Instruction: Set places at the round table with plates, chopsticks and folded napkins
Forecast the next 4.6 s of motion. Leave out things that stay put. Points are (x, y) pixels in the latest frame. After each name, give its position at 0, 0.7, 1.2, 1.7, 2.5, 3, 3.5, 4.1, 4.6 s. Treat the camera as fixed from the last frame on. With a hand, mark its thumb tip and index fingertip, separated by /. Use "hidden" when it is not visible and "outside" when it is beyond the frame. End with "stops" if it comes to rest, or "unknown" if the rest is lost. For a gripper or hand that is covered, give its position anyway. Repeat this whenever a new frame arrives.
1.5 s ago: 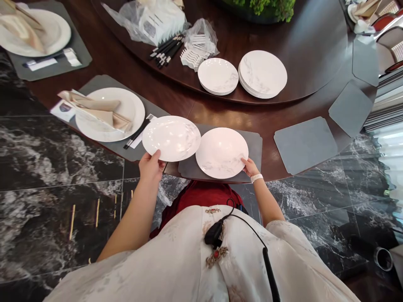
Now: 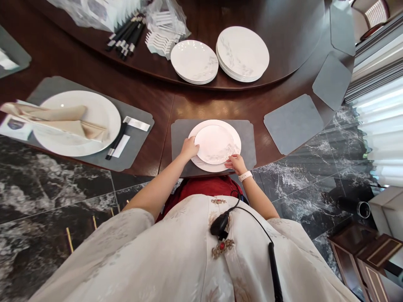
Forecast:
large white plate: (243, 52) (243, 52) (245, 57) (285, 85) (296, 122) stops
small white plate: (194, 60) (194, 60) (194, 66) (230, 103) (294, 138) (299, 122) (296, 121) (295, 122) (299, 121)
left hand: (198, 146)/(198, 140) (196, 93)/(183, 90) (195, 78)/(188, 83) (227, 118)/(222, 117) (287, 153)/(282, 154) (294, 133)/(285, 133) (289, 131)/(282, 131) (289, 135)/(278, 132) (289, 132)/(274, 129)
right hand: (227, 157)/(230, 155) (250, 96)/(251, 101) (252, 77)/(253, 82) (301, 94)/(299, 93) (307, 119)/(303, 121) (303, 121)/(304, 123) (307, 120)/(308, 122) (305, 123)/(307, 123) (295, 110)/(293, 108)

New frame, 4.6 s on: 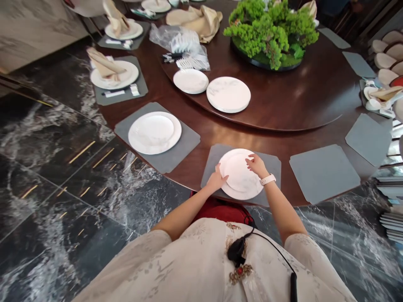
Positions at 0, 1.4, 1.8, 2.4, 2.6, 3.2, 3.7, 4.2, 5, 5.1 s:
white chopstick rest: hidden (190, 77) (187, 80) (193, 136) (188, 142) stops
white chopstick rest: hidden (191, 76) (188, 81) (200, 128) (207, 138) (244, 160) (273, 173) (271, 168) stops
dark wooden turntable: (261, 59) (261, 59) (261, 59) (261, 59) (261, 59) (261, 59) (261, 59) (261, 59) (261, 59) (253, 47)
left hand: (227, 177)/(219, 164) (194, 81)/(193, 80) (190, 84)/(188, 82) (195, 138)/(194, 138) (193, 143)/(188, 143) (192, 142)/(187, 143) (182, 146)/(181, 146) (191, 152)/(188, 152) (192, 128)/(188, 132) (188, 118)/(185, 121)
right hand: (245, 159)/(247, 157) (262, 135)/(269, 129) (263, 122)/(266, 124) (203, 129)/(205, 138) (209, 137)/(212, 146) (249, 160)/(248, 163) (272, 176)/(273, 173) (278, 171)/(278, 166) (248, 138)/(250, 137) (242, 134)/(243, 129)

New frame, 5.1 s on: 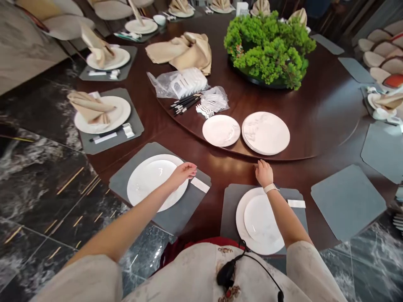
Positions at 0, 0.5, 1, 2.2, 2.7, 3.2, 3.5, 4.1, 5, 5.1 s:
printed wet wipe packet: hidden hidden hidden (209, 91) (229, 203) (227, 228) (230, 228) (220, 229) stops
printed wet wipe packet: hidden hidden hidden (211, 89) (243, 204) (275, 232) (269, 236) (167, 201) (123, 172) (121, 175)
left hand: (200, 168)/(195, 168) (151, 94)/(151, 90) (196, 106)/(196, 104) (209, 83)/(203, 85) (236, 189)/(231, 183) (227, 221)/(223, 217) (230, 221)/(225, 212) (171, 213)/(165, 195) (137, 166)/(136, 157) (160, 157)/(162, 151)
right hand: (257, 168)/(257, 161) (260, 166)/(260, 158) (275, 166)/(283, 160) (260, 160)/(263, 159) (238, 209)/(236, 199) (277, 234)/(271, 222) (270, 236)/(264, 225) (194, 218)/(189, 214) (184, 194)/(181, 200) (189, 193)/(185, 198)

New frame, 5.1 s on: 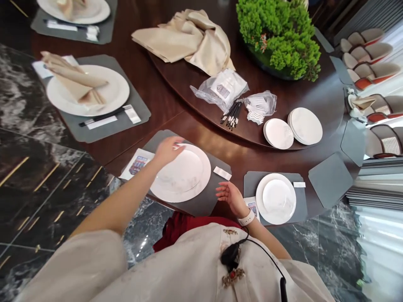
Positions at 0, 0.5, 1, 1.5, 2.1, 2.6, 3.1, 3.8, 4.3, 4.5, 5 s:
pair of black chopsticks: hidden hidden (224, 112) (223, 115) (229, 171) (208, 179) (207, 182) (205, 183) stops
pair of black chopsticks: hidden hidden (226, 113) (225, 116) (232, 171) (239, 185) (240, 193) (239, 201) (238, 212) (253, 200) (302, 199)
left hand: (183, 146)/(182, 140) (225, 120)/(222, 117) (224, 122)/(221, 118) (214, 124)/(213, 121) (226, 185)/(222, 190) (202, 195)/(202, 196) (203, 199)/(201, 197) (200, 201)/(199, 195) (198, 199)/(198, 195) (198, 200)/(197, 195) (196, 204)/(189, 199)
right hand: (227, 180)/(220, 185) (254, 183)/(243, 185) (250, 174)/(240, 179) (243, 173)/(234, 179) (222, 171)/(220, 177) (231, 180)/(232, 189) (230, 191)/(232, 199) (229, 200)/(232, 209) (231, 218)/(232, 220) (249, 206)/(246, 208) (296, 205)/(294, 205)

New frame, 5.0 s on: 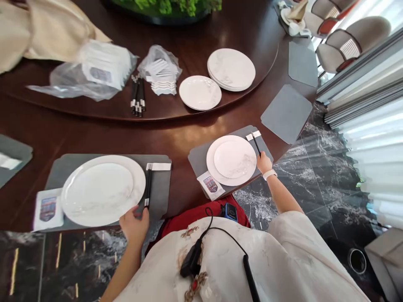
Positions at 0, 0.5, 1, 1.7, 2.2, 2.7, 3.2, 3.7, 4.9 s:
slim white paper packet: hidden hidden hidden hidden hidden hidden (155, 139) (135, 187) (157, 187)
slim white paper packet: hidden hidden hidden hidden hidden hidden (151, 122) (122, 184) (101, 217)
left hand: (146, 209)/(140, 207) (156, 203)/(153, 201) (161, 197)/(159, 195) (159, 166)/(160, 163) (160, 76)/(163, 75) (157, 65)/(156, 67) (140, 125)/(147, 126) (109, 191)/(123, 187) (98, 224)/(105, 222)
right hand: (258, 156)/(258, 157) (258, 160)/(258, 159) (260, 165)/(259, 163) (260, 160)/(264, 163) (272, 170)/(275, 173) (267, 161)/(269, 164) (174, 141)/(179, 143) (136, 175)/(139, 194) (159, 189)/(160, 188)

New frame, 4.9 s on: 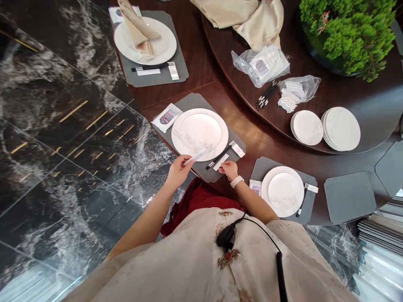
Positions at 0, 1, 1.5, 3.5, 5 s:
slim white paper packet: (195, 156) (267, 201) (302, 209) hidden hidden
beige cloth napkin: (220, 10) (220, 10) (220, 10) (223, 40) (399, 2)
dark wooden turntable: (327, 60) (327, 60) (327, 60) (324, 40) (401, 36)
left hand: (195, 160)/(191, 160) (263, 193)/(265, 187) (264, 202)/(259, 197) (229, 64)/(229, 62) outside
right hand: (220, 164)/(222, 164) (274, 204)/(268, 200) (304, 214)/(301, 211) (308, 139)/(314, 135) outside

